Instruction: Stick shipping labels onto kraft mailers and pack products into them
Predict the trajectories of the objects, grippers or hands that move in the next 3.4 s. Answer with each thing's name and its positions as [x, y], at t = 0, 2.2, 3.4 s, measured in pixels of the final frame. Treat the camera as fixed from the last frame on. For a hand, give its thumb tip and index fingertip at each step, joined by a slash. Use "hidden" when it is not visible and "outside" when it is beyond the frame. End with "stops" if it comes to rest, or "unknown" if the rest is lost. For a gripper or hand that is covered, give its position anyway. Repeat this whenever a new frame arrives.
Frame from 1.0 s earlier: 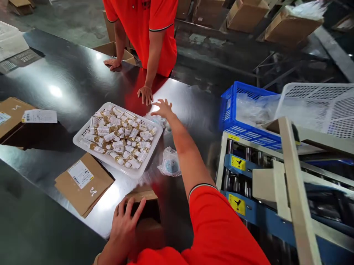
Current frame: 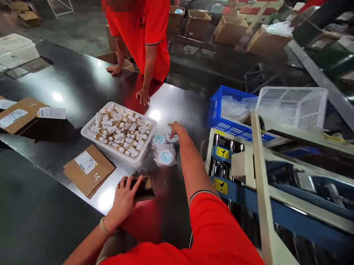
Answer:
small kraft mailer box: [142, 188] [151, 181] [146, 184]
left hand: [133, 196]/[141, 176] [156, 198]/[152, 192] [140, 175]/[141, 170]

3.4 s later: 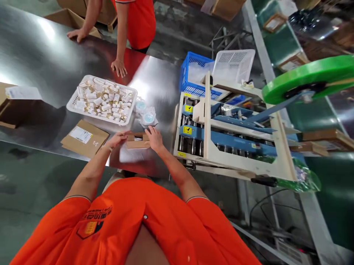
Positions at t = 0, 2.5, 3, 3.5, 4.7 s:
small kraft mailer box: [85, 138] [140, 148] [148, 151] [153, 148] [131, 144]
right hand: [145, 140]/[144, 131] [153, 146]/[147, 144] [139, 167]/[138, 165] [150, 154]/[150, 155] unknown

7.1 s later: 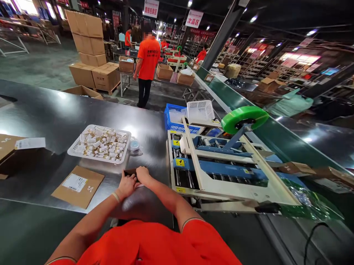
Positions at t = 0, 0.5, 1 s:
left hand: [139, 183]/[137, 183] [137, 183]/[138, 174] unknown

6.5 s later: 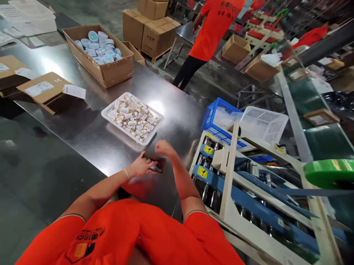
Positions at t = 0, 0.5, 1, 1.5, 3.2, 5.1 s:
stack of labeled flat kraft mailers: [47, 91] [47, 91] [47, 91] [47, 91] hidden [53, 110]
left hand: [152, 173]/[156, 165] [152, 172]/[152, 170] [151, 171]/[151, 168] [150, 167]/[152, 161] [199, 173]/[207, 160] [55, 118]/[61, 119]
right hand: [153, 151]/[153, 150] [156, 141]/[154, 139] [157, 164]/[156, 164] [152, 170]/[153, 171] [171, 178]/[170, 177] [64, 119]/[72, 121]

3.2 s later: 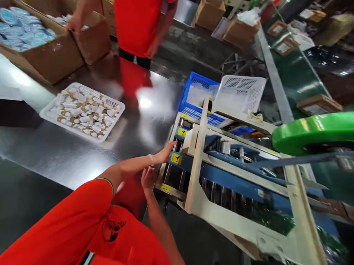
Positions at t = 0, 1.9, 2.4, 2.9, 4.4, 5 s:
stack of labeled flat kraft mailers: hidden outside [62, 159] [69, 158] [84, 163] [86, 152]
left hand: [171, 159]/[178, 143] outside [59, 158]/[67, 150] [63, 155]/[68, 150] [69, 157]/[80, 149] [10, 139]/[17, 133]
right hand: [146, 169]/[146, 168] outside/[8, 129] [78, 164]/[80, 164] [116, 149]/[115, 154] [109, 159]/[121, 157] [47, 139]/[64, 136]

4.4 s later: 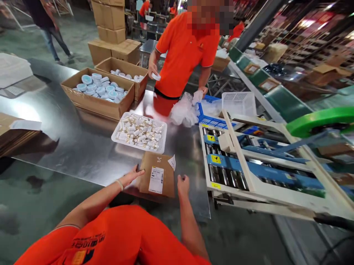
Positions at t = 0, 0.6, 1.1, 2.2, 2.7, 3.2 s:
stack of labeled flat kraft mailers: [158, 175] [155, 166] [155, 166] [155, 166] [155, 166] hidden
stack of labeled flat kraft mailers: [11, 132] [11, 132] [11, 132] [4, 128] [53, 140] [49, 136]
left hand: [145, 172]/[142, 165] [83, 165]/[83, 159] [65, 137]/[58, 136] [0, 128]/[9, 130] unknown
right hand: [180, 168]/[180, 167] [129, 158]/[136, 154] [102, 146]/[103, 141] [14, 134]/[28, 136] [66, 149]/[75, 150] [45, 128]/[62, 128]

